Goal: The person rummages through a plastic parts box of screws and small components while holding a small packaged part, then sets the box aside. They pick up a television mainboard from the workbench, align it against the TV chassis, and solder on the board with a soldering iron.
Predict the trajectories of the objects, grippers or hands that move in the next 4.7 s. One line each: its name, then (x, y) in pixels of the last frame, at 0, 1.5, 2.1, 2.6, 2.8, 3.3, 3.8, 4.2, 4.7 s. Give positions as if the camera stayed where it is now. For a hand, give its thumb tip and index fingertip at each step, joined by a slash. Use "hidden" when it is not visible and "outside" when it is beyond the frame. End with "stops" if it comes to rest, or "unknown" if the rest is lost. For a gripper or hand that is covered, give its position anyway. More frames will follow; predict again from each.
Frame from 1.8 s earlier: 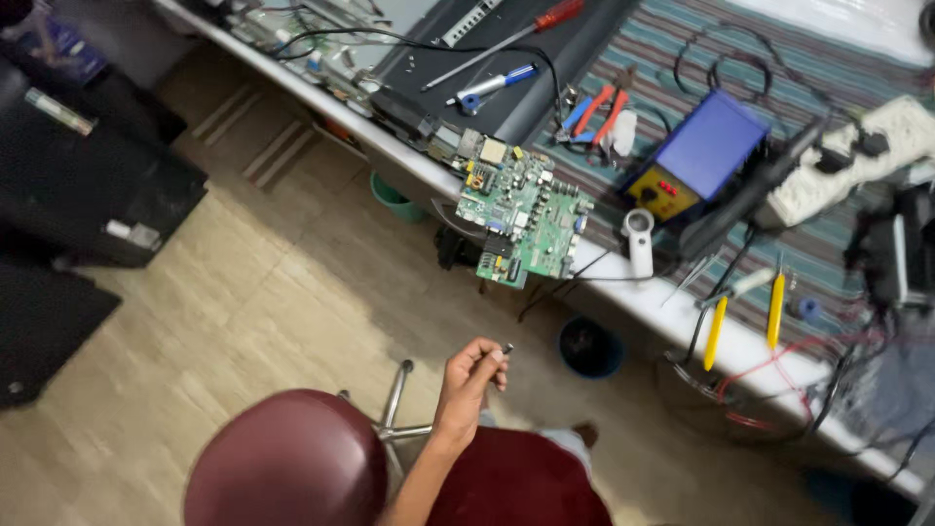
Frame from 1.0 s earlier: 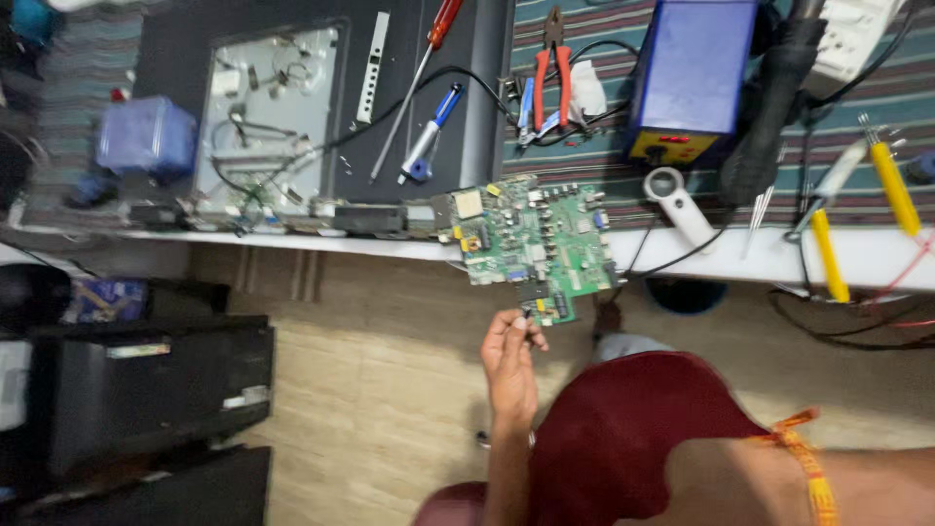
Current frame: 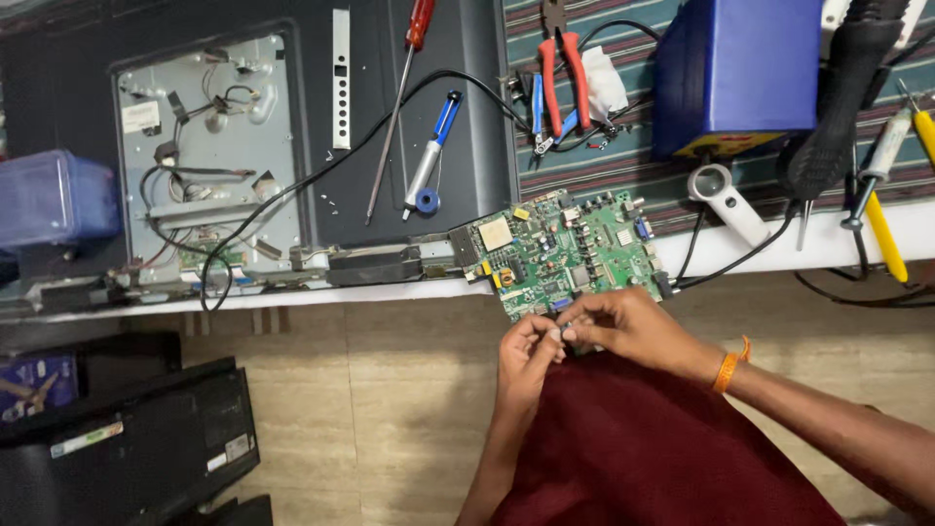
small dark electronic component: (562, 330) (502, 258) (504, 289) (541, 293) (537, 286) (529, 295) (529, 294) (531, 286) (524, 299)
green TV mainboard with heatsink and black backing: (526, 260) (526, 260) (526, 260) (526, 260) (526, 260) (506, 250) (509, 244) (514, 237) (508, 249)
left hand: (557, 330)/(559, 334) (485, 257)/(491, 260) (493, 281)/(499, 287) (437, 308)/(441, 315) (453, 301)/(451, 291) (478, 288)/(476, 276) (480, 277)/(480, 266) (476, 283)/(479, 276) (456, 286)/(467, 284)
right hand: (569, 332)/(559, 325) (518, 280)/(513, 253) (516, 303)/(514, 281) (541, 306)/(542, 290) (536, 299)/(539, 284) (533, 304)/(534, 290) (532, 301)/(536, 289) (532, 295)/(537, 283) (528, 306)/(531, 294)

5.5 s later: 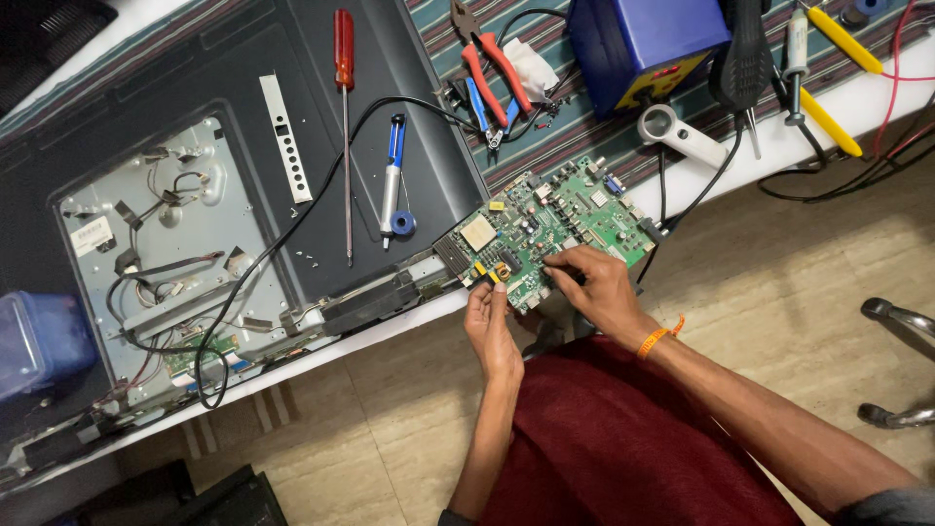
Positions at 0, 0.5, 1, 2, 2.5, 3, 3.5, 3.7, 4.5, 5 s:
green TV mainboard with heatsink and black backing: (507, 245) (504, 241) (508, 247) (500, 242) (495, 241) (503, 244) (508, 262) (512, 275) (481, 269) (423, 306)
left hand: (498, 271)/(496, 265) (496, 270)/(494, 264) (498, 268)/(499, 263) (497, 267)/(498, 262) (496, 268)/(497, 263) (497, 260)/(500, 256) (508, 262)/(508, 250) (502, 260)/(505, 259) (461, 244)/(466, 230) (439, 233)/(445, 216)
right hand: (550, 272)/(547, 258) (550, 269)/(546, 256) (552, 272)/(547, 258) (544, 263)/(539, 250) (541, 262)/(539, 250) (538, 248)/(534, 237) (555, 252)/(550, 237) (571, 259)/(570, 234) (550, 285)/(523, 196) (556, 272)/(497, 193)

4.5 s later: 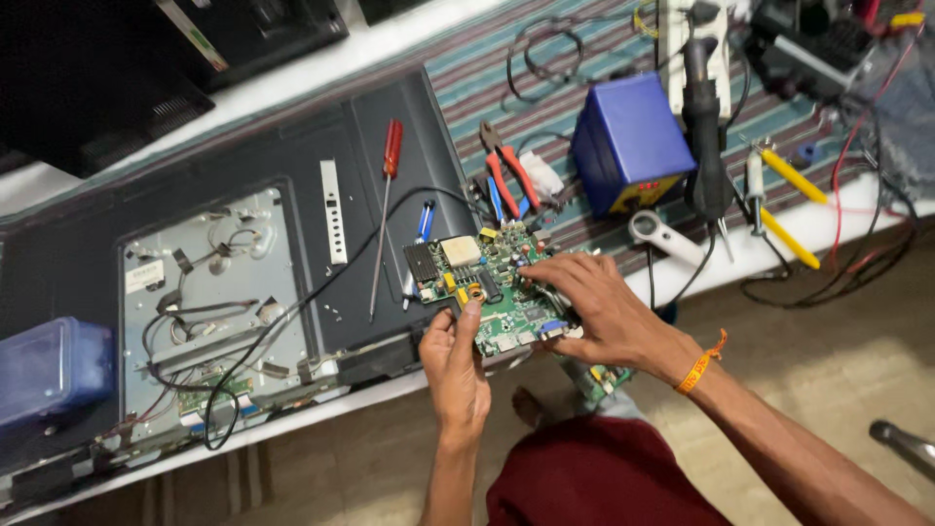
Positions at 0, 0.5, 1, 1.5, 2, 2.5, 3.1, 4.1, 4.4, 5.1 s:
green TV mainboard with heatsink and black backing: (492, 288) (469, 281) (455, 282) (457, 292) (464, 296) (488, 251) (499, 244) (491, 277) (496, 275) (487, 281)
left hand: (470, 307)/(475, 297) (454, 294)/(460, 282) (440, 297)/(447, 285) (440, 319)/(446, 303) (460, 327)/(461, 318) (484, 308)/(476, 278) (499, 295)/(490, 277) (517, 324)/(491, 293) (527, 329)/(501, 292) (530, 333)/(496, 288)
right hand: (544, 349)/(525, 271) (550, 337)/(504, 264) (538, 335)/(501, 258) (518, 352)/(516, 263) (530, 341)/(506, 284) (526, 313)/(521, 279) (537, 291)/(527, 281) (531, 313)/(525, 302) (534, 306)/(531, 305) (527, 310)/(530, 308)

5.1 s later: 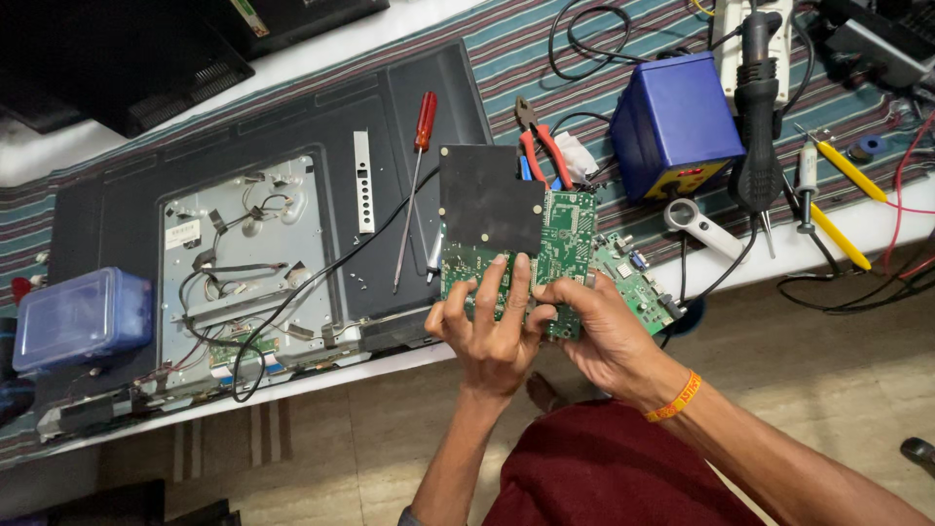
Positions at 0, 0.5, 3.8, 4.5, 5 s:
green TV mainboard with heatsink and black backing: (516, 247) (513, 252) (755, 207) stops
blue solder wire spool: (868, 148) (868, 148) outside outside outside
left hand: (553, 307)/(522, 260) (543, 304)/(517, 264) outside (851, 192)/(823, 180) (903, 248)/(866, 237)
right hand: (551, 286)/(555, 285) (546, 290)/(548, 284) outside (784, 231)/(765, 204) (884, 239)/(863, 238)

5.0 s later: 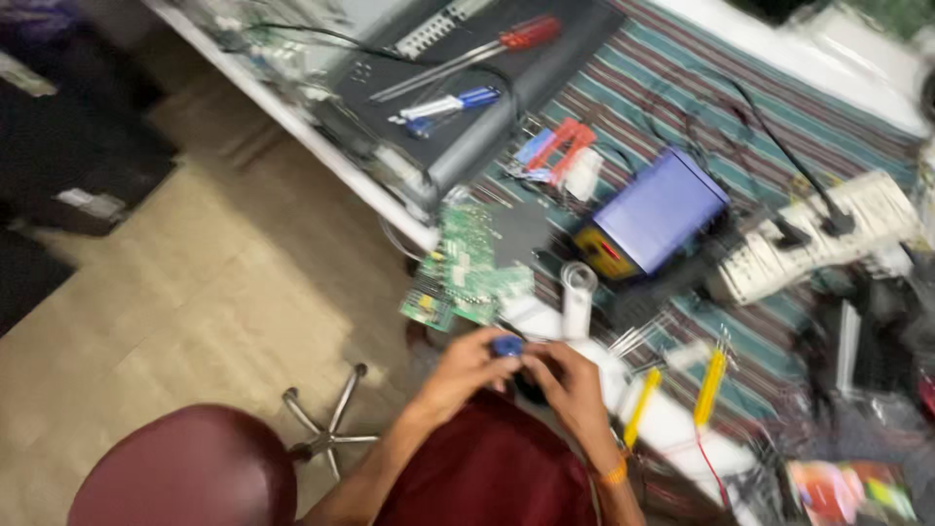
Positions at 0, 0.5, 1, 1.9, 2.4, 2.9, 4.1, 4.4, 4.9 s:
green TV mainboard with heatsink and black backing: (492, 259) (492, 259) (492, 259) (492, 259) (492, 259) (492, 259) (466, 218) (472, 220) (469, 207)
blue solder wire spool: (505, 346) (487, 356) (464, 350) (480, 352) (471, 329) (441, 334) (417, 229) (426, 231) (426, 222)
gray soldering iron: hidden outside outside outside (863, 520) (580, 398) (497, 317) (502, 308) (483, 275)
left hand: (516, 362)/(521, 343) (499, 369)/(505, 353) (483, 359)/(481, 355) (498, 363)/(499, 359) (490, 338)/(488, 332) (464, 334)/(459, 333) (432, 236)/(426, 231) (440, 239)/(433, 235) (441, 228)/(433, 223)
right hand: (530, 360)/(528, 350) (532, 378)/(529, 371) (496, 371)/(498, 344) outside outside/(853, 507) (575, 395)/(569, 371) (489, 308)/(506, 298) (493, 299)/(508, 291) (475, 271)/(492, 272)

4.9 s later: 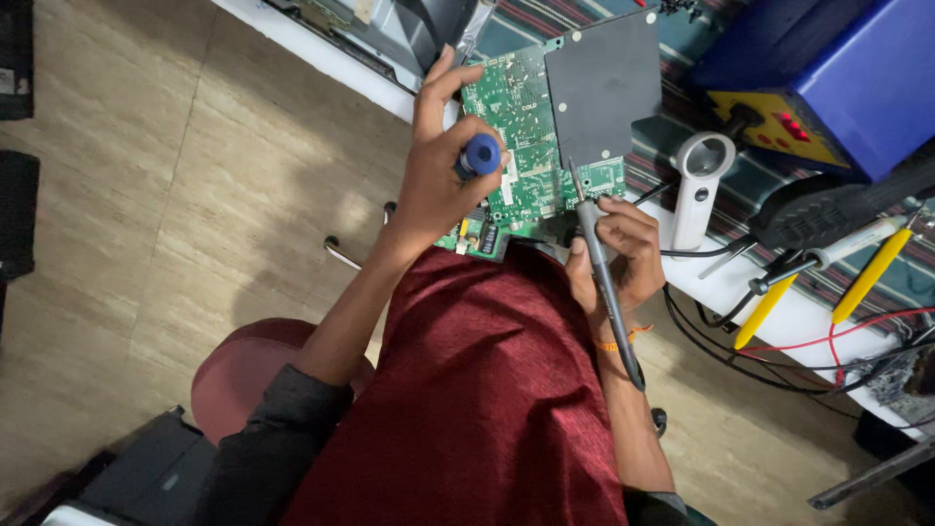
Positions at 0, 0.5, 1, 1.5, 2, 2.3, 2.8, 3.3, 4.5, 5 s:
gray soldering iron: (602, 267) (594, 254) (594, 250) (590, 248) (587, 246) (587, 244) (591, 248) (591, 248) (589, 248) (602, 254)
left hand: (506, 163)/(491, 157) (506, 165)/(487, 164) (509, 170)/(493, 162) (509, 169)/(490, 165) (508, 170)/(490, 165) (507, 169)/(486, 168) (510, 176)/(491, 171) stops
right hand: (576, 234)/(603, 233) (567, 226)/(594, 223) (570, 223)/(594, 226) (565, 218)/(587, 223) (564, 218)/(583, 221) (566, 219)/(582, 218) (568, 221)/(586, 222) (567, 221)/(586, 223) (568, 228)/(583, 225) (574, 229)/(599, 226)

